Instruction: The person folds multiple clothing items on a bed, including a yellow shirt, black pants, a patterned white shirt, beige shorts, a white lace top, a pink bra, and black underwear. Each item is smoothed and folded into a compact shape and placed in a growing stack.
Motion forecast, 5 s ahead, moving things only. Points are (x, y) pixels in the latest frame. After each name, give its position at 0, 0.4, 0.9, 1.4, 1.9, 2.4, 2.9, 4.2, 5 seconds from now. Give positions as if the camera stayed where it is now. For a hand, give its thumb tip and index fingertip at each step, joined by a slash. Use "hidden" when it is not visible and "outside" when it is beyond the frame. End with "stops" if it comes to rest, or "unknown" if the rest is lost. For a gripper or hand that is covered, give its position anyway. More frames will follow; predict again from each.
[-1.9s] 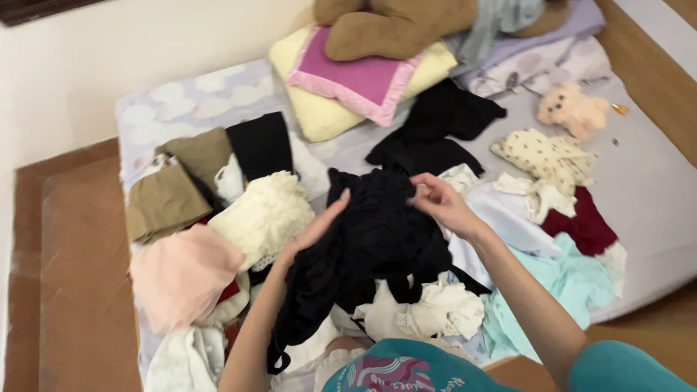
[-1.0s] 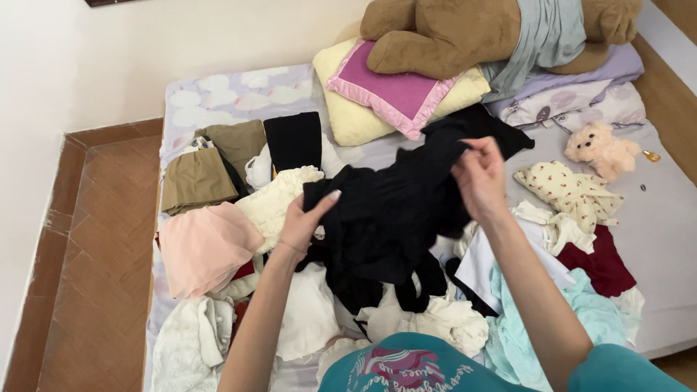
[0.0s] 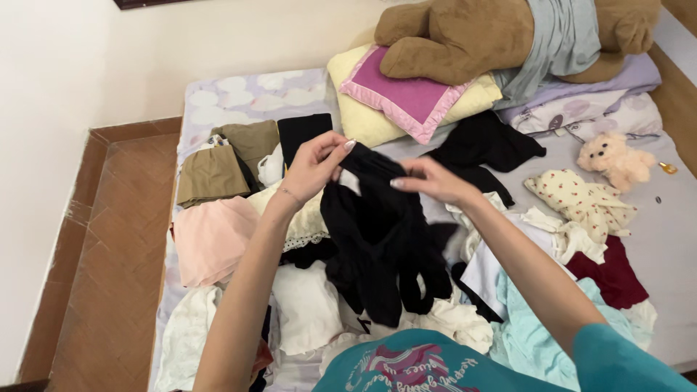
black top: (376, 234) (347, 243) (364, 229) (360, 215) (382, 212) (369, 225) (363, 217) (404, 194) (388, 205)
left hand: (351, 145)/(353, 152) (311, 161)/(284, 173) (320, 214)/(309, 199) (309, 181)/(308, 170) (338, 181)/(322, 146) (325, 186)/(310, 187) (430, 228)/(414, 216) (372, 171)/(378, 161) (335, 166)/(356, 170)
right hand: (391, 191)/(390, 190) (409, 240)/(408, 223) (404, 191)/(411, 185) (476, 132)/(485, 132) (470, 128)/(457, 130) (444, 173)/(446, 166) (389, 192)/(402, 179) (439, 192)/(440, 156) (415, 182)/(409, 168)

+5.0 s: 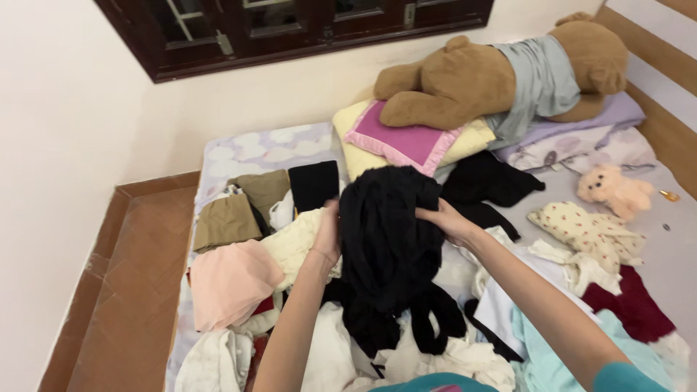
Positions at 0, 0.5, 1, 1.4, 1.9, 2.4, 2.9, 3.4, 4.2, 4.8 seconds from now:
black top: (389, 234) (377, 235) (340, 244) (345, 235) (340, 238) (334, 249) (326, 270) (316, 299) (316, 289) (318, 285)
folded white garment: (215, 363) (215, 363) (215, 363) (215, 363) (215, 363) (215, 363) (215, 363) (215, 363) (226, 361) (232, 360)
left hand: (336, 199)/(356, 203) (363, 222)/(361, 215) (324, 231)/(324, 230) (332, 259)/(331, 244) (306, 254)/(296, 251) (294, 253)/(295, 258) (307, 270)/(312, 263) (300, 297)/(288, 291) (219, 352)/(180, 357) (220, 352)/(192, 347)
right hand: (412, 210)/(406, 197) (397, 204)/(386, 205) (352, 228)/(347, 234) (360, 210)/(360, 220) (362, 213)/(361, 215) (344, 224)/(341, 231) (337, 249)/(332, 262) (329, 284)/(327, 295) (320, 279)/(322, 279) (321, 275)/(322, 276)

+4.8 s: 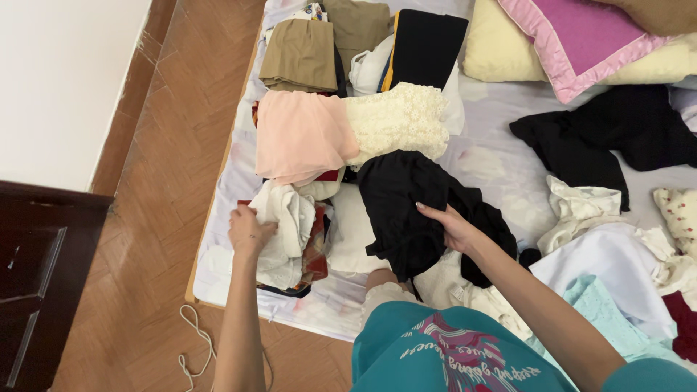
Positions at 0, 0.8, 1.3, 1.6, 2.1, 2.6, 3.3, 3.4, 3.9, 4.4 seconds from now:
black top: (405, 209) (389, 210) (355, 199) (394, 210) (423, 200) (444, 217) (511, 164) (511, 154) (496, 136) (496, 136)
folded white garment: (283, 232) (282, 232) (315, 204) (351, 216) (377, 202) (420, 181) (472, 156) (479, 142) (459, 137) hidden
black lacy garment: (466, 205) (466, 205) (466, 205) (466, 205) (466, 205) (466, 205) (466, 205) (466, 205) (466, 205) (493, 140)
small black garment: (492, 240) (492, 240) (492, 240) (492, 240) (492, 240) (492, 240) (492, 240) (492, 240) (492, 240) (508, 243)
left hand: (276, 227)/(249, 210) (276, 225)/(268, 219) (316, 201)/(333, 192) (366, 218)/(376, 206) (383, 191)/(396, 189) (434, 229)/(410, 207) (473, 201)/(455, 179) (468, 204)/(459, 187) (416, 235)/(414, 231) (439, 230)/(436, 216)
right hand: (420, 206)/(413, 200) (409, 204)/(398, 201) (385, 202)/(384, 184) (416, 212)/(423, 190) (449, 204)/(444, 191) (459, 229)/(450, 222) (518, 187)/(520, 182) (525, 170)/(524, 167) (477, 200)/(493, 192) (510, 238)/(525, 229)

